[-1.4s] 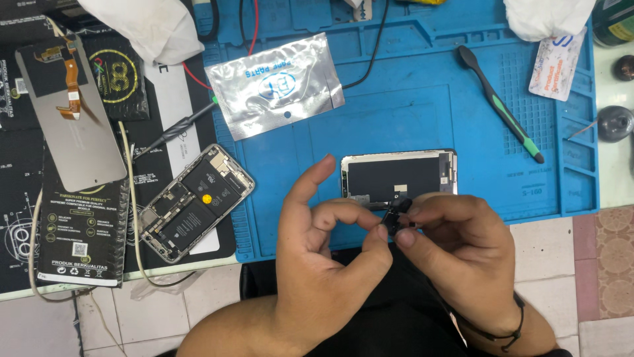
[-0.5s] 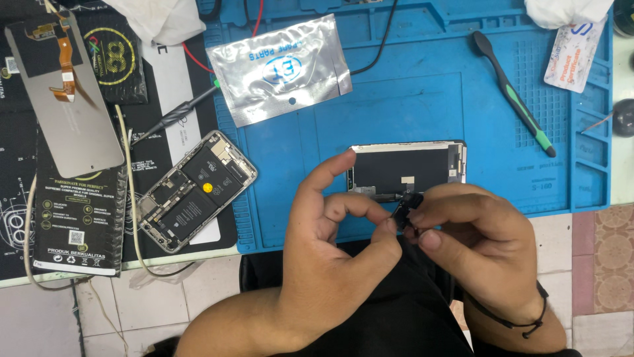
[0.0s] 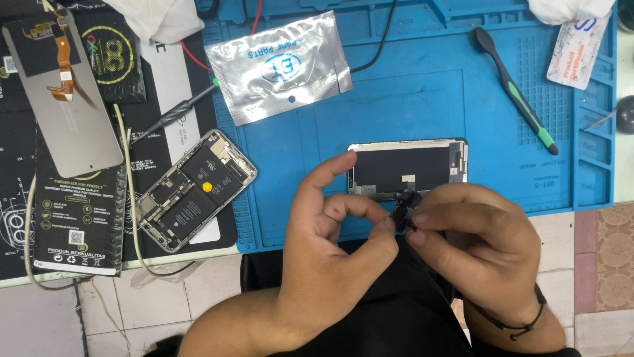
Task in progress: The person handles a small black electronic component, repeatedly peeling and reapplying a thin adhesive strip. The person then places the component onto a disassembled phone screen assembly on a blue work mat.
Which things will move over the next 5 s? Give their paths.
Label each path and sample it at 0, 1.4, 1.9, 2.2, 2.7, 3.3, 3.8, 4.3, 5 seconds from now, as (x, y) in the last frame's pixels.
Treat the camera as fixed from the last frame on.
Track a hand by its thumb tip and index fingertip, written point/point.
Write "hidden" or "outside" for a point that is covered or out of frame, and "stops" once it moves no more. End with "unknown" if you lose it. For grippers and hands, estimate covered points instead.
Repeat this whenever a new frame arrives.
left hand: (389, 230)/(355, 157) (391, 233)/(351, 165) (388, 232)/(347, 175) (387, 232)/(346, 175) (385, 235)/(345, 179) (383, 234)/(344, 176) (382, 232)/(341, 175) (379, 230)/(339, 176) (380, 227)/(336, 178)
right hand: (413, 235)/(430, 216) (415, 234)/(441, 216) (409, 229)/(433, 212) (405, 225)/(431, 209) (401, 231)/(428, 208) (397, 239)/(415, 211) (391, 237)/(414, 202) (389, 234)/(424, 207) (392, 233)/(414, 208)

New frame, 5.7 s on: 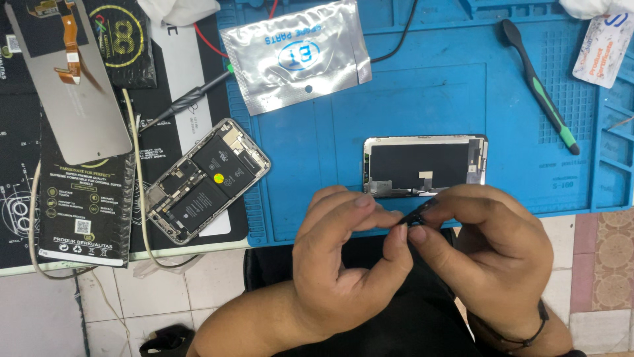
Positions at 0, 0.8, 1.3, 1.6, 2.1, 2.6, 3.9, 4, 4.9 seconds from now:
small black flex cable component: (417, 212) (419, 213) (404, 210) (395, 208) (396, 207) (392, 204) (384, 198) (384, 197) (389, 204)
left hand: (402, 229)/(369, 198) (403, 236)/(364, 193) (398, 232)/(369, 167) (391, 227)/(354, 171) (393, 225)/(355, 177) (393, 222)/(356, 185) (387, 215)/(342, 181) (386, 217)/(339, 182) (388, 225)/(344, 194)
right hand: (415, 234)/(437, 213) (426, 230)/(430, 208) (417, 240)/(416, 215) (416, 237)/(411, 211) (411, 234)/(421, 215) (402, 226)/(412, 207) (394, 217)/(403, 205) (396, 219)/(402, 205) (403, 228)/(419, 188)

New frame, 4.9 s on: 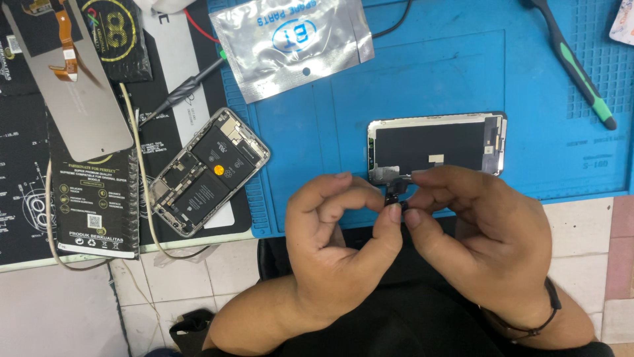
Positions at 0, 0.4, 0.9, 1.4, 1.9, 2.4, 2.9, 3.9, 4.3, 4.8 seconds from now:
small black flex cable component: (395, 191) (396, 193) (392, 191) (391, 191) (389, 189) (383, 191) (384, 193) (400, 203) (434, 265) (439, 256)
left hand: (395, 213)/(345, 182) (395, 214)/(348, 184) (391, 211)/(345, 181) (387, 214)/(346, 178) (387, 214)/(340, 184) (384, 213)/(336, 189) (386, 215)/(337, 191) (391, 224)/(355, 183) (418, 265)/(403, 199) (425, 260)/(415, 194)
right hand: (412, 216)/(428, 173) (412, 211)/(435, 176) (409, 224)/(428, 183) (409, 227)/(426, 202) (403, 206)/(423, 198) (394, 220)/(402, 200) (397, 219)/(415, 202) (423, 219)/(433, 191) (450, 265)/(436, 252) (464, 273)/(452, 252)

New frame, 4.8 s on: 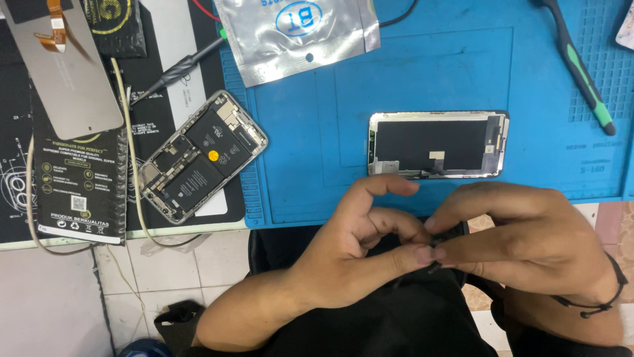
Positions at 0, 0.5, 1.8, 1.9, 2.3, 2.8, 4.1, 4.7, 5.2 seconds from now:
small black flex cable component: (434, 254) (433, 247) (460, 236) (461, 236) (457, 229) (441, 228) (451, 226) (455, 226) (499, 199)
left hand: (419, 257)/(412, 191) (411, 262)/(412, 229) (428, 254)/(421, 247) (425, 256)/(418, 247) (420, 253)/(412, 243) (413, 245)/(401, 240) (424, 248)/(414, 239) (433, 243)/(420, 238) (389, 234)/(367, 213)
right hand: (458, 272)/(447, 251) (456, 257)/(456, 240) (470, 244)/(467, 226) (470, 245)/(467, 224) (462, 236)/(461, 212) (452, 242)/(458, 213) (460, 237)/(464, 209) (461, 229)/(466, 220) (501, 207)/(509, 190)

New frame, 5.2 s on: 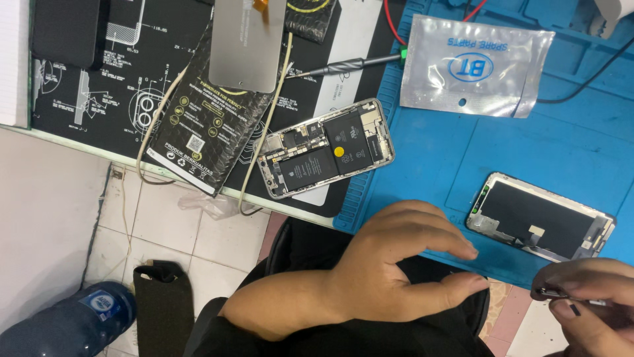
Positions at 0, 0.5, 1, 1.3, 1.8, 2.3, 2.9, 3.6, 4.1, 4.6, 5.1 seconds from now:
small black flex cable component: (555, 294) (596, 293) (607, 296) (597, 296) (581, 294) (581, 306) (579, 305) (561, 301) (565, 303) (563, 303) (559, 308)
left hand: (475, 292)/(460, 264) (450, 276)/(435, 248) (453, 269)/(443, 237) (448, 273)/(438, 239) (444, 271)/(434, 238) (441, 273)/(431, 240) (441, 274)/(430, 243) (547, 326)/(556, 281) (535, 316)/(582, 288) (544, 313)/(585, 289) (564, 346)/(582, 267)
right hand: (553, 301)/(570, 289) (590, 292)/(603, 276) (612, 305)/(632, 288) (608, 310)/(629, 297) (591, 306)/(613, 300) (593, 320)/(611, 312) (589, 318)/(610, 310) (558, 308)/(586, 283) (555, 312)/(586, 281) (546, 310)/(575, 289) (547, 316)/(595, 297)

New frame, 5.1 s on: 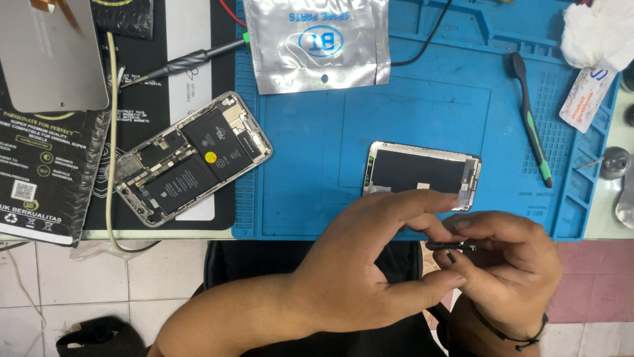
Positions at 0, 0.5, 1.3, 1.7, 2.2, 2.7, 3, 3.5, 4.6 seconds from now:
small black flex cable component: (449, 246) (451, 249) (451, 255) (452, 279) (448, 284) (451, 280) (454, 276) (459, 275) (461, 272)
left hand: (451, 281)/(447, 208) (431, 265)/(433, 206) (450, 271)/(468, 213) (441, 292)/(470, 254) (436, 286)/(459, 252) (443, 298)/(460, 247) (441, 288)/(455, 236) (436, 276)/(455, 230) (437, 286)/(450, 218)
right hand: (448, 254)/(477, 225) (441, 258)/(471, 238) (442, 259)/(469, 242) (448, 277)/(473, 260) (446, 286)/(480, 273) (436, 282)/(465, 273) (464, 287)/(480, 264) (436, 271)/(456, 287) (448, 291)/(467, 275)

